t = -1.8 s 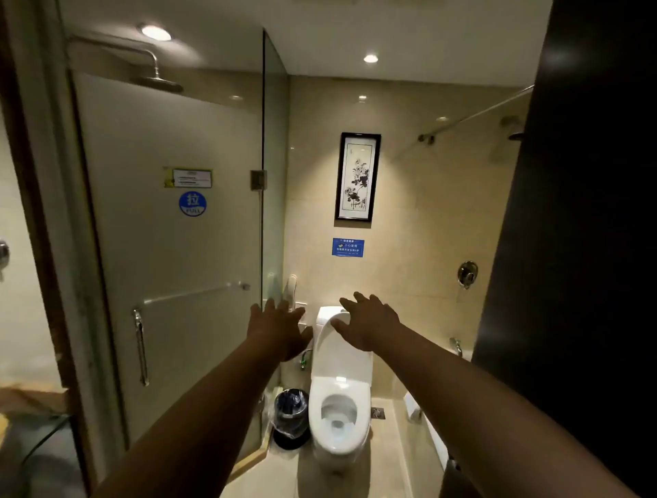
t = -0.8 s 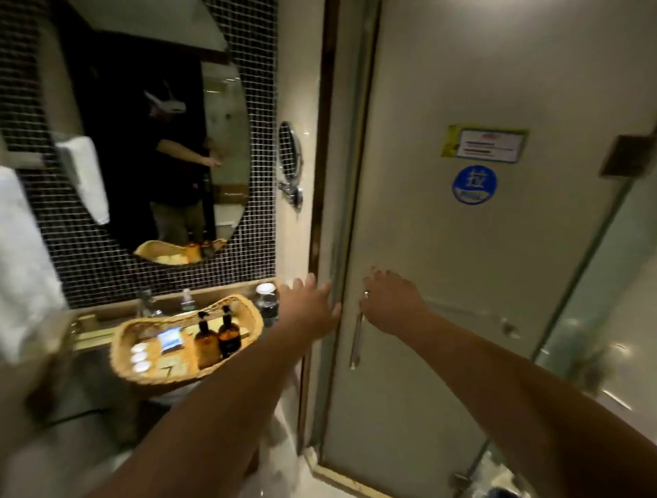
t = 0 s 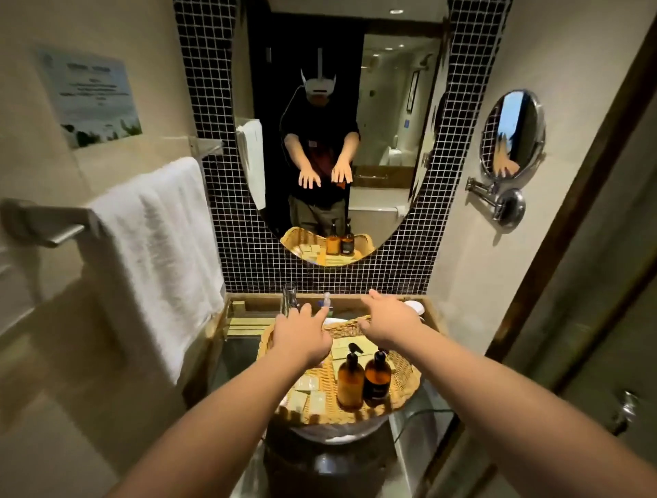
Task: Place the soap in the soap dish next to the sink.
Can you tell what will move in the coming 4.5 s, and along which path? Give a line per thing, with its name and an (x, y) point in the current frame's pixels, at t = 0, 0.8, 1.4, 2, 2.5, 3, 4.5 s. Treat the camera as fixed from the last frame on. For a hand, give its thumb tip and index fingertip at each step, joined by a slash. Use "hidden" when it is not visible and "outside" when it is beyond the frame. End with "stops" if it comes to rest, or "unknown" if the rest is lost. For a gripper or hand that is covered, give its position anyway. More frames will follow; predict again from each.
small beige soap box: (307, 383) (307, 383) (307, 383) (307, 381) (312, 357) (282, 294) hidden
small beige soap box: (297, 401) (297, 401) (300, 397) (303, 393) (299, 360) (262, 290) hidden
left hand: (327, 330)/(323, 304) (308, 329)/(300, 322) (312, 386)/(306, 373) (310, 395)/(298, 371) (306, 365)/(298, 356) (267, 295)/(259, 287) (242, 315)/(239, 310)
right hand: (358, 319)/(360, 294) (320, 314)/(315, 302) (320, 371)/(313, 371) (314, 387)/(315, 375) (320, 353)/(317, 348) (290, 286)/(285, 277) (246, 315)/(246, 306)

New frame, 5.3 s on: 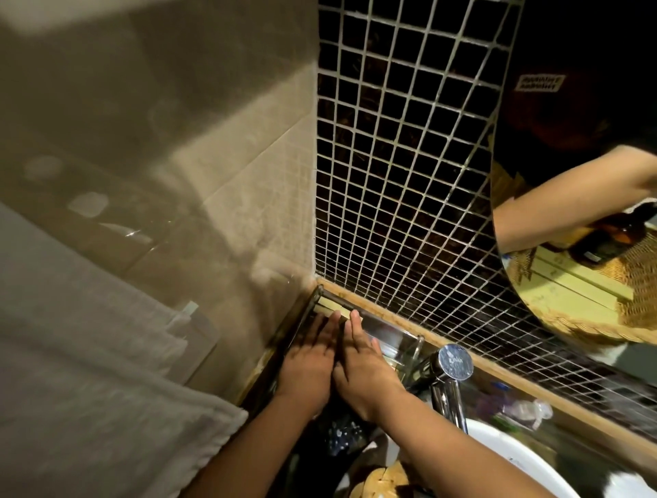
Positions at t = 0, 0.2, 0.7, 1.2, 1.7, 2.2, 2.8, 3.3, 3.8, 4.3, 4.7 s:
small beige soap box: outside outside outside outside outside outside outside (408, 450) (360, 329) (354, 320) (349, 325)
left hand: (337, 362)/(338, 321) (337, 363)/(336, 315) (338, 365)/(336, 312) (370, 383)/(371, 327) outside outside outside (407, 496)/(416, 428) (354, 353)/(354, 318) (343, 363)/(345, 310) (335, 370)/(338, 318)
right hand: (334, 359)/(345, 316) (340, 359)/(350, 316) (337, 362)/(346, 318) (377, 416)/(389, 360) outside outside outside (423, 470)/(418, 465) (364, 340)/(363, 332) (359, 327)/(354, 313) (360, 341)/(356, 327)

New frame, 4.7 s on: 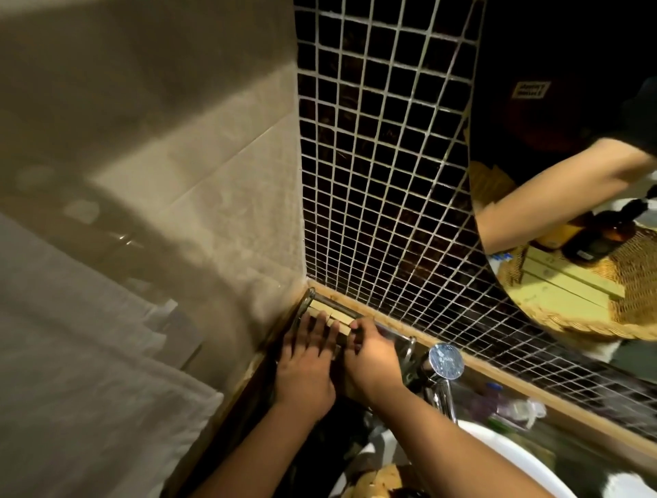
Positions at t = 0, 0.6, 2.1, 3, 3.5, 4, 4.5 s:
long beige toiletry box: outside outside outside outside outside outside (364, 377)
left hand: (328, 374)/(330, 320) (331, 370)/(331, 323) (425, 441)/(429, 382) outside outside outside (323, 369)/(337, 331)
right hand: (352, 343)/(348, 330) (341, 368)/(358, 321) outside/(431, 471) outside outside outside (395, 400)/(378, 361)

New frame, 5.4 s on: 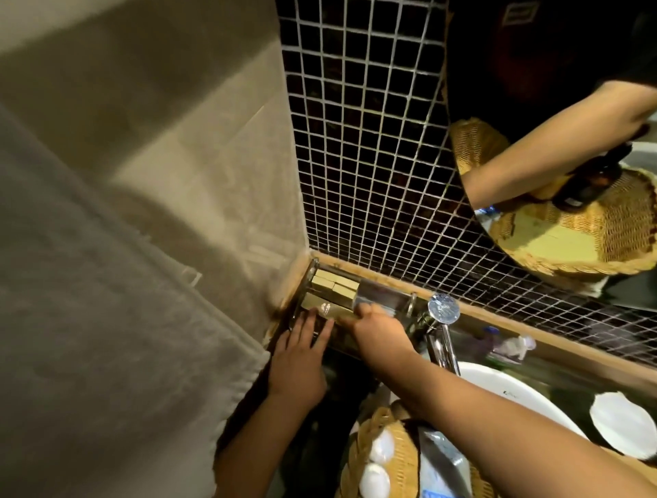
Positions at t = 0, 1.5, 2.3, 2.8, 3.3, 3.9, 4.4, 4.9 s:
long beige toiletry box: (337, 312) (350, 315) (337, 307) stops
left hand: (321, 367)/(329, 313) (330, 357)/(332, 307) (336, 347)/(345, 302) (521, 440)/(519, 392) outside outside outside outside
right hand: (352, 336)/(338, 316) (346, 354)/(368, 320) (366, 395)/(369, 322) outside/(555, 416) outside outside outside outside

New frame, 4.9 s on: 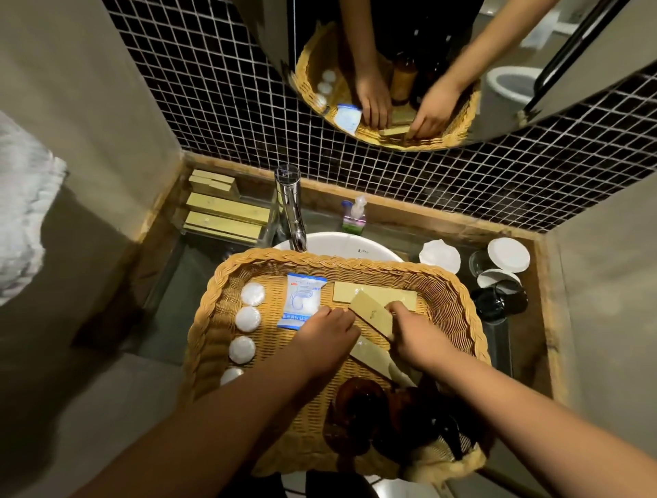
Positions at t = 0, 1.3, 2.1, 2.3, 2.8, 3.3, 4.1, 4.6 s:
long beige toiletry box: (375, 357) (224, 224) (235, 216) (233, 216) (223, 222) (202, 216) hidden hidden
long beige toiletry box: (376, 314) (230, 196) (224, 215) (225, 215) (221, 205) (210, 198) (208, 207) (211, 215)
left hand: (342, 347)/(356, 323) (174, 245)/(181, 215) (195, 229)/(201, 195) (192, 226)/(201, 194) (200, 242)/(209, 200) (218, 260)/(224, 226) (197, 260)/(173, 217) (195, 268)/(179, 226)
right hand: (392, 340)/(386, 311) (243, 220)/(248, 177) (236, 241)/(235, 202) (236, 242)/(236, 201) (236, 234)/(234, 193) (239, 233)/(212, 190) (230, 229)/(207, 201) (234, 242)/(216, 209)

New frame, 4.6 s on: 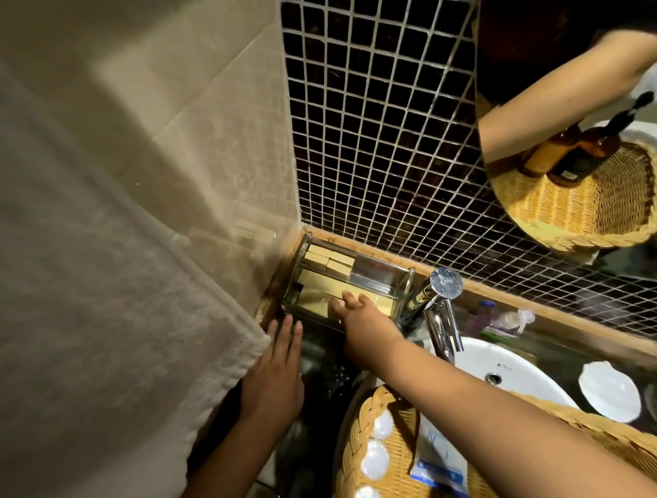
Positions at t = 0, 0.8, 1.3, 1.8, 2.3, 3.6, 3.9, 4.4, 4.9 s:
long beige toiletry box: (328, 305) (339, 311) (338, 314) (338, 314) (338, 314) (338, 314) (338, 314) hidden hidden
long beige toiletry box: (570, 460) (570, 460) (570, 460) (583, 482) outside (561, 477) (468, 418) (347, 310) (334, 300)
left hand: (305, 368)/(295, 318) (305, 370)/(300, 319) (309, 362)/(307, 309) (351, 363)/(357, 307) outside/(544, 464) (484, 462)/(532, 413) (403, 407)/(436, 358) (315, 341)/(332, 295) (318, 352)/(325, 301)
right hand: (352, 341)/(332, 295) (342, 351)/(344, 311) (345, 354)/(344, 316) (401, 385)/(388, 330) outside/(584, 464) (567, 494)/(561, 449) (479, 439)/(467, 399) (378, 351)/(357, 309) (364, 324)/(344, 302)

